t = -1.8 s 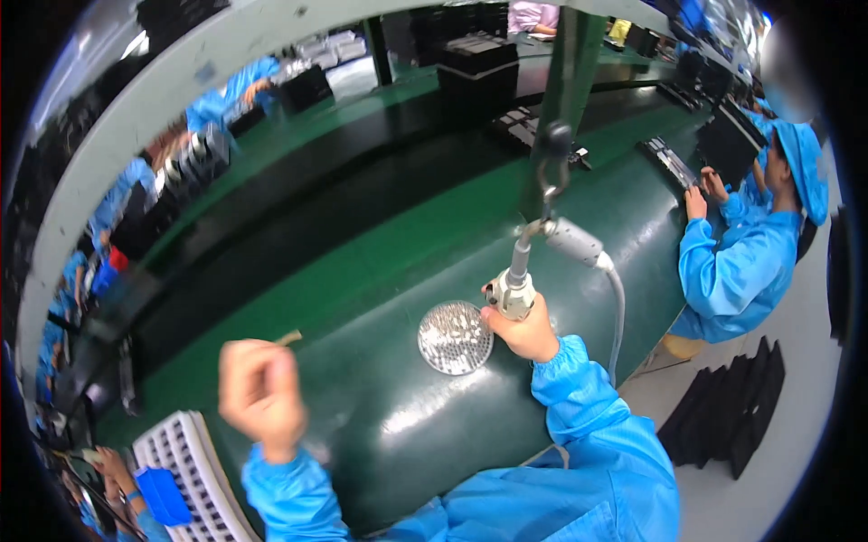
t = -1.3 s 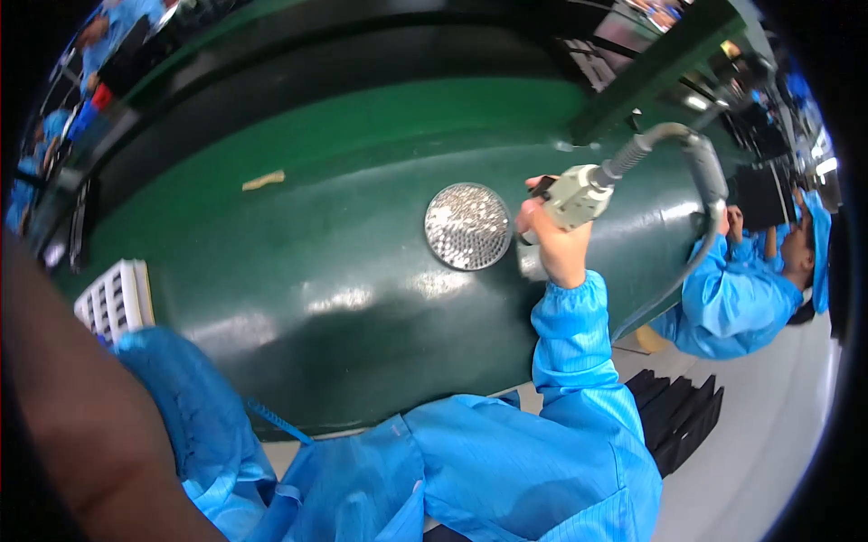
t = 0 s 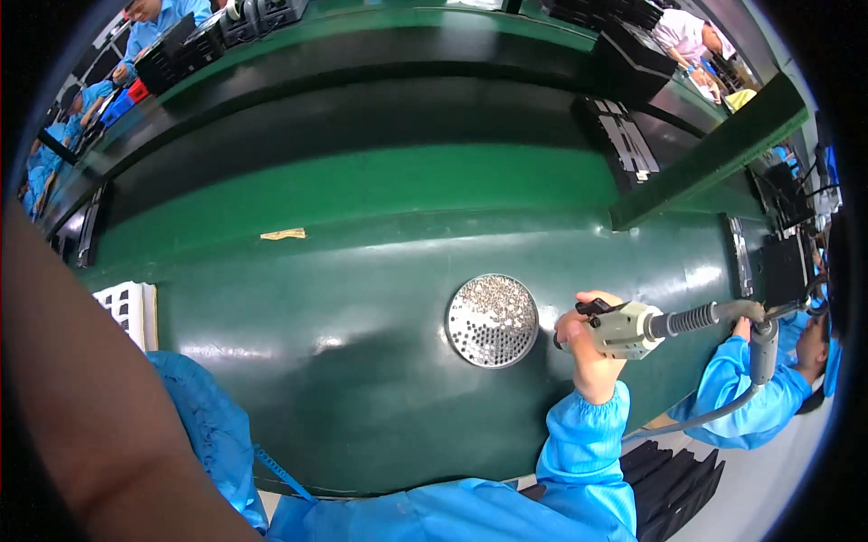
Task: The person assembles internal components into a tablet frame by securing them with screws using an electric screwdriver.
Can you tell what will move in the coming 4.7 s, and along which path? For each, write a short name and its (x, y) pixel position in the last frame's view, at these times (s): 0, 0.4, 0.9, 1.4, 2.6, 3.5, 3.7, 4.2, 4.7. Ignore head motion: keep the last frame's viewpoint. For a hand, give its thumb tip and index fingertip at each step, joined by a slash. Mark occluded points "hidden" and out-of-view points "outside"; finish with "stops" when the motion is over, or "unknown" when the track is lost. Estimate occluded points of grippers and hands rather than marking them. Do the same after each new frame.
electric screwdriver: (624, 329) (604, 313) (622, 313) (629, 317) (656, 330) (628, 361) (608, 375) (572, 369) (551, 358)
left hand: (270, 499)/(206, 395) outside outside outside (475, 373)/(495, 287) (467, 342)/(491, 288) (461, 341)/(489, 290) (456, 334)/(485, 288) (444, 310)/(484, 281)
right hand: (568, 322)/(587, 293) (549, 316)/(574, 285) (568, 315)/(580, 283) (574, 317)/(588, 287) (593, 318)/(614, 276) (561, 356)/(583, 304) (542, 380)/(566, 323) (514, 380)/(536, 326) (497, 374)/(519, 319)

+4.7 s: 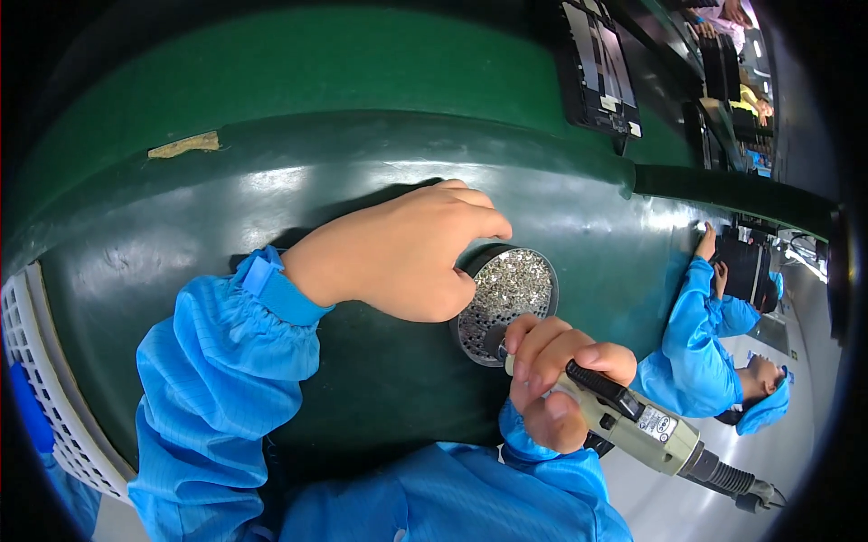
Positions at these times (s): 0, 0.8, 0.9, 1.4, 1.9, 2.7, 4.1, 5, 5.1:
electric screwdriver: (631, 420) (669, 450) (677, 445) (683, 449) (644, 374) (648, 310) (640, 499) (617, 509) (600, 517)
black tablet frame with silver panels: (598, 65) (598, 65) (598, 65) (598, 65) (598, 65) (475, 2) (289, 301) (290, 291) (292, 288)
left hand: (444, 276)/(501, 237) (452, 320)/(500, 241) (447, 316)/(501, 239) (454, 296)/(511, 227) (492, 119)/(512, 70) (428, 72)/(477, 26) (364, 415)/(378, 405) (384, 403)/(383, 394) (381, 406)/(383, 392)
right hand: (547, 410)/(595, 352) (610, 440)/(670, 393) (627, 432)/(675, 384) (639, 436)/(682, 389) (603, 339)/(639, 320) (624, 299)/(649, 285) (575, 487)/(622, 448) (536, 490)/(573, 457) (515, 499)/(553, 468)

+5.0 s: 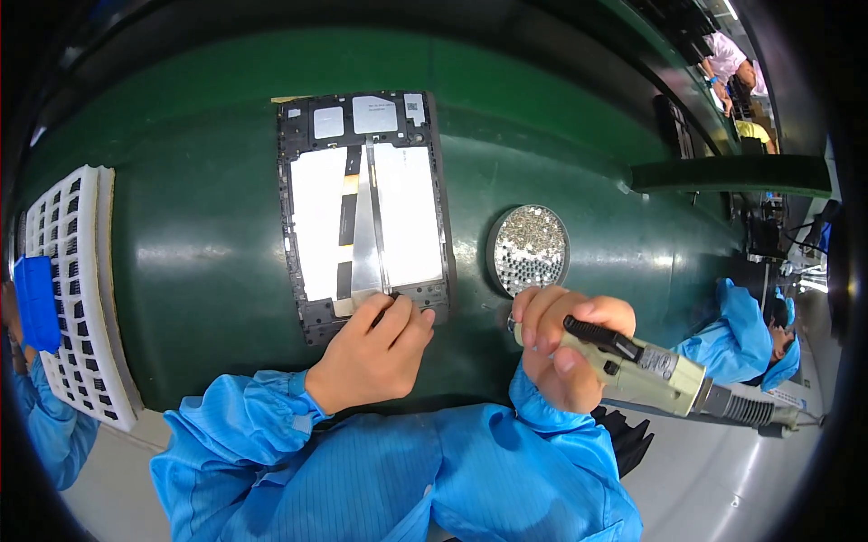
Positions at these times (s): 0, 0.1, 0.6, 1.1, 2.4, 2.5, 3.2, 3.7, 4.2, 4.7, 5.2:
electric screwdriver: (640, 373) (626, 377) (594, 374) (586, 375) (636, 283) (632, 281) (642, 295) (577, 358) (580, 366) (596, 357) (629, 257)
black tablet frame with silver panels: (364, 214) (363, 212) (357, 205) (357, 203) (383, 181) (380, 181) (378, 183) (370, 186) (370, 188) (387, 179) (401, 216)
left hand: (419, 335)/(422, 318) (417, 337)/(422, 317) (415, 336)/(422, 317) (412, 336)/(416, 317) (423, 323)/(440, 306) (424, 323)/(437, 308) (424, 318)/(427, 312) (426, 325)/(427, 309) (427, 325)/(426, 312) (415, 324)/(427, 303) (407, 315)/(422, 304)
right hand: (561, 364)/(587, 305) (543, 372)/(572, 314) (507, 362)/(529, 318) (496, 360)/(517, 323) (564, 271)/(592, 231) (563, 270)/(589, 232) (582, 291)/(613, 244) (481, 345)/(514, 309) (484, 344)/(511, 308) (503, 329)/(527, 291) (606, 250)/(622, 232)

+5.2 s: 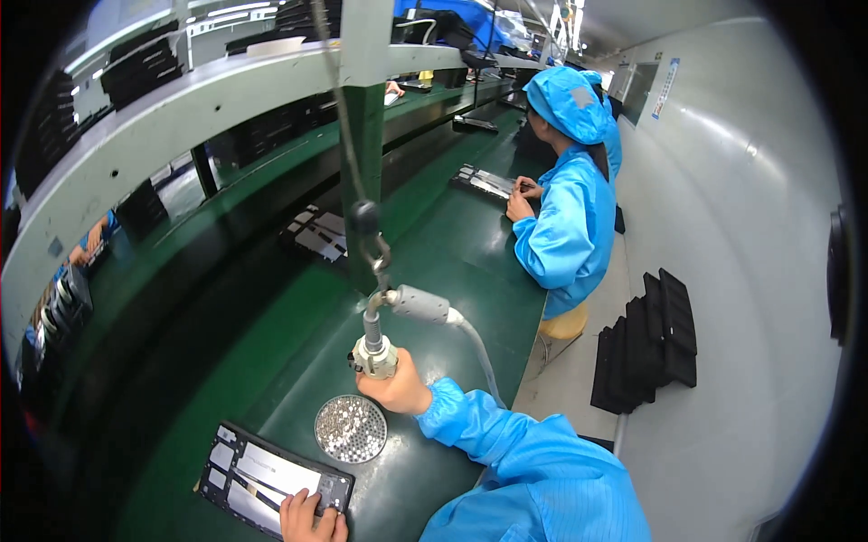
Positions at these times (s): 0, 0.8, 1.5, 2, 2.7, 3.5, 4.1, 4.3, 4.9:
electric screwdriver: (374, 356) (396, 339) (403, 342) (403, 348) (388, 370) (411, 340) (407, 342) (408, 346) (391, 370)
black tablet frame with silver panels: (275, 488) (261, 494) (236, 472) (170, 402) (156, 432) stops
black tablet frame with silver panels: (320, 233) (320, 233) (320, 233) (320, 233) (290, 269) (256, 497) (259, 492) stops
left hand: (339, 518)/(333, 508) (349, 534)/(340, 523) (304, 522)/(283, 505) (197, 452)/(189, 433) (321, 315)/(309, 291) (323, 541)/(304, 523) (357, 521)/(344, 509) stops
right hand: (358, 378)/(352, 358) (368, 371)/(364, 342) (374, 370)/(369, 347) (377, 374)/(375, 350) (369, 389)/(365, 370) (380, 368)/(377, 342) (380, 369)/(370, 347) (380, 375)/(371, 351) (368, 395)/(357, 363)

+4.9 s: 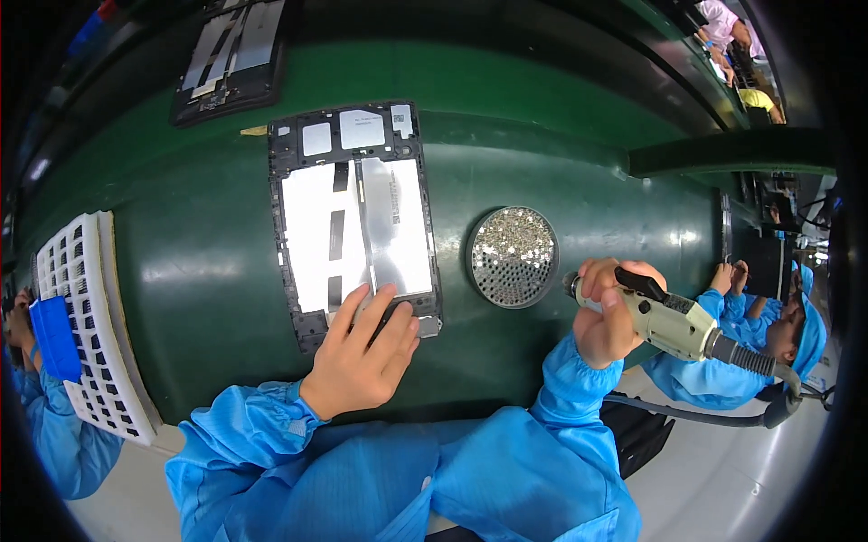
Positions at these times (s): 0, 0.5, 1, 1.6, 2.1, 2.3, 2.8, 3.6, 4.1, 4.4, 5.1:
electric screwdriver: (660, 318) (637, 336) (605, 297) (596, 299) (602, 364) (589, 367) (578, 370) (604, 299) (600, 296) (613, 360) (541, 395)
black tablet frame with silver panels: (354, 224) (357, 213) (353, 206) (355, 208) (358, 208) (360, 209) (362, 210) (363, 211) (366, 211) stops
left hand: (405, 346)/(411, 325) (410, 336)/(423, 319) (414, 337)/(431, 319) (414, 334)/(436, 315) (422, 334)/(439, 310) (422, 334)/(438, 309) (422, 332)/(438, 311) (417, 331)/(438, 309) (421, 330)/(432, 313) (411, 333)/(412, 327) (407, 340)/(410, 328)
right hand: (607, 294)/(638, 260) (563, 318)/(594, 273) (526, 286)/(550, 237) (521, 287)/(542, 241) (527, 351)/(564, 304) (508, 357)/(534, 309) (493, 343)/(516, 306) (525, 278)/(558, 238) (522, 270)/(554, 236) (538, 343)/(577, 290) (453, 357)/(471, 330)

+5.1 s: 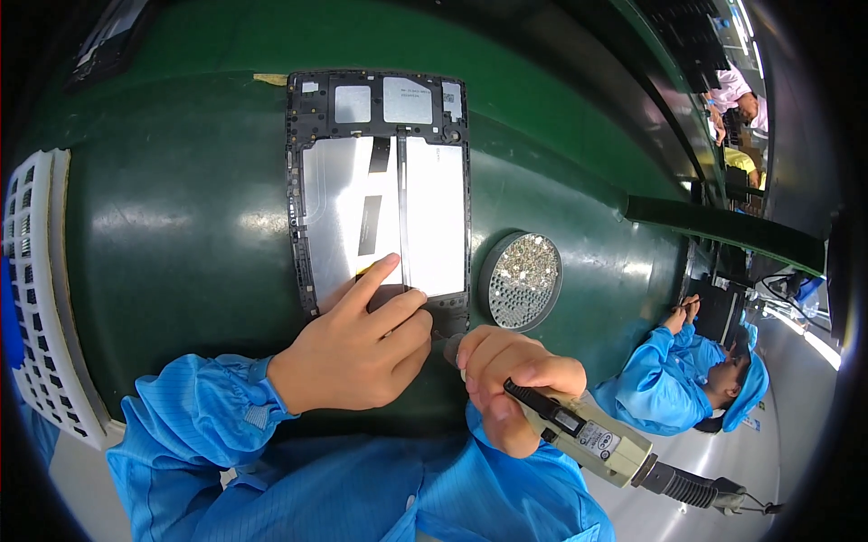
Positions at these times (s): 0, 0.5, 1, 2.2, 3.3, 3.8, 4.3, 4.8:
electric screwdriver: (586, 436) (573, 441) (641, 404) (649, 300) hidden (621, 343) (643, 368) (649, 338)
black tablet frame with silver panels: (381, 201) (379, 202) (382, 207) outside stops
left hand: (409, 355)/(414, 342) (410, 349)/(413, 334) (409, 347)/(407, 342) (381, 124)/(391, 100) (383, 132)/(394, 93) (383, 134)/(393, 93) (380, 132)/(394, 93) (390, 142)/(395, 103)
right hand: (488, 391)/(527, 374) (481, 403)/(516, 377) (584, 377)/(617, 343) (617, 281)/(641, 258) unknown

